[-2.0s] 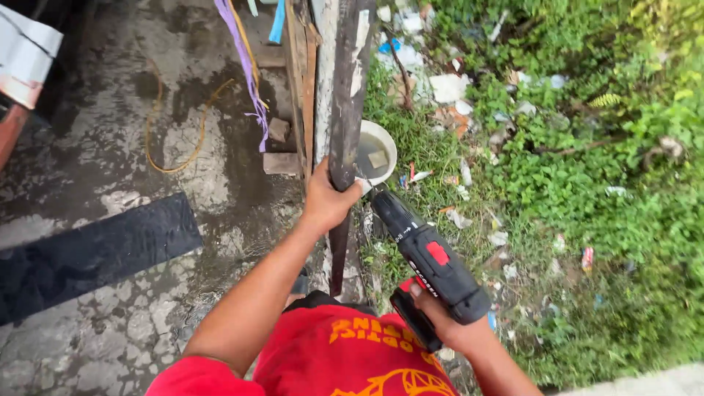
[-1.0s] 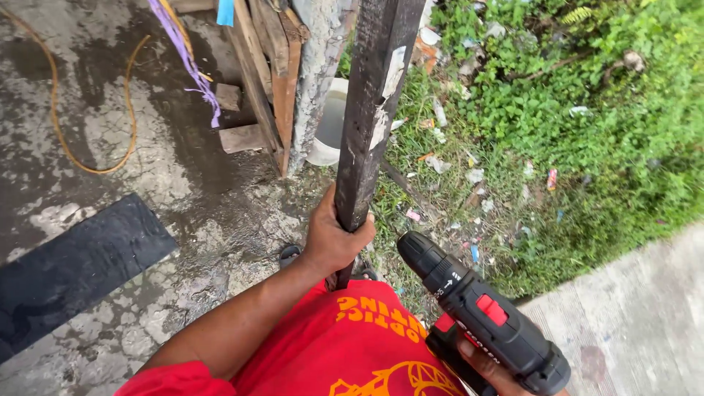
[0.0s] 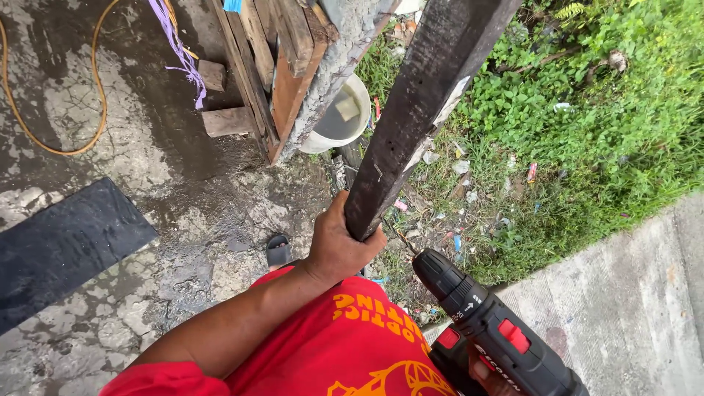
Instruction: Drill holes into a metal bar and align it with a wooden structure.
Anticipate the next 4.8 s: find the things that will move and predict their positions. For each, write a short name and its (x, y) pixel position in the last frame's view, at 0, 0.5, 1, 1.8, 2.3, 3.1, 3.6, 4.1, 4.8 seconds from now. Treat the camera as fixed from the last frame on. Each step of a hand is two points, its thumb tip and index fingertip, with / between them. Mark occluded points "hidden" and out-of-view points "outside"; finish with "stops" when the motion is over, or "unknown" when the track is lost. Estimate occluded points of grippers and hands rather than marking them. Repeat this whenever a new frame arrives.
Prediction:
long dark brown bar: (409, 121) (413, 121) (414, 119) (422, 121) (424, 116) (404, 122) (416, 116) (416, 121) (404, 122)
black and red cordless drill: hidden hidden (487, 333) (479, 326) (471, 311) (484, 338) (482, 333) (480, 328) (471, 324)

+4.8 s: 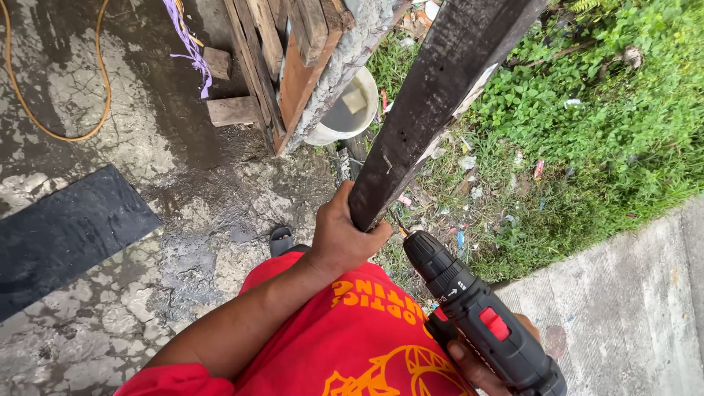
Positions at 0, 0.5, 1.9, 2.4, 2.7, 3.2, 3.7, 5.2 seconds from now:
long dark brown bar: (420, 116) (424, 117) (417, 109) (490, 131) (495, 120) (513, 143) (449, 173) (383, 206)
black and red cordless drill: (482, 324) (482, 326) (480, 318) (503, 317) (516, 317) (534, 316) (540, 292) (516, 282)
left hand: (385, 220)/(371, 202) (383, 220)/(370, 203) (381, 221)/(368, 202) (410, 237)/(392, 211) (431, 221)/(411, 200) (468, 244)/(453, 226) (451, 246)/(438, 237) (412, 267)/(394, 258)
right hand: (457, 348)/(462, 319) (456, 336)/(478, 304) (457, 345)/(460, 311) unknown

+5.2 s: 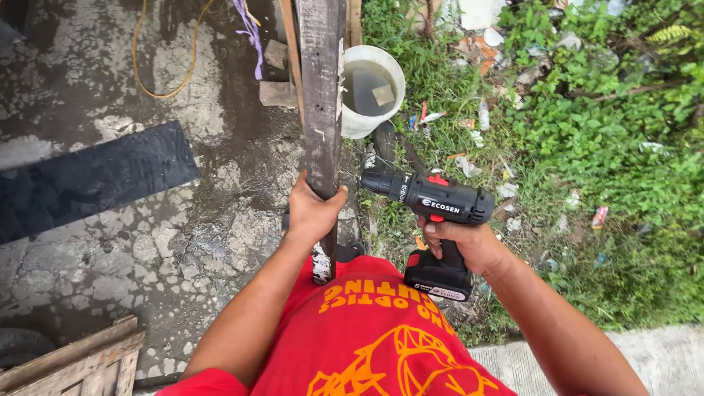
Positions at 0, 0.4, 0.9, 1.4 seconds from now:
black and red cordless drill: (438, 211) (431, 207) (428, 197) (432, 204)
right hand: (429, 230)/(424, 223) (425, 224)/(420, 213) (429, 212)/(414, 204) (425, 223)/(415, 215)

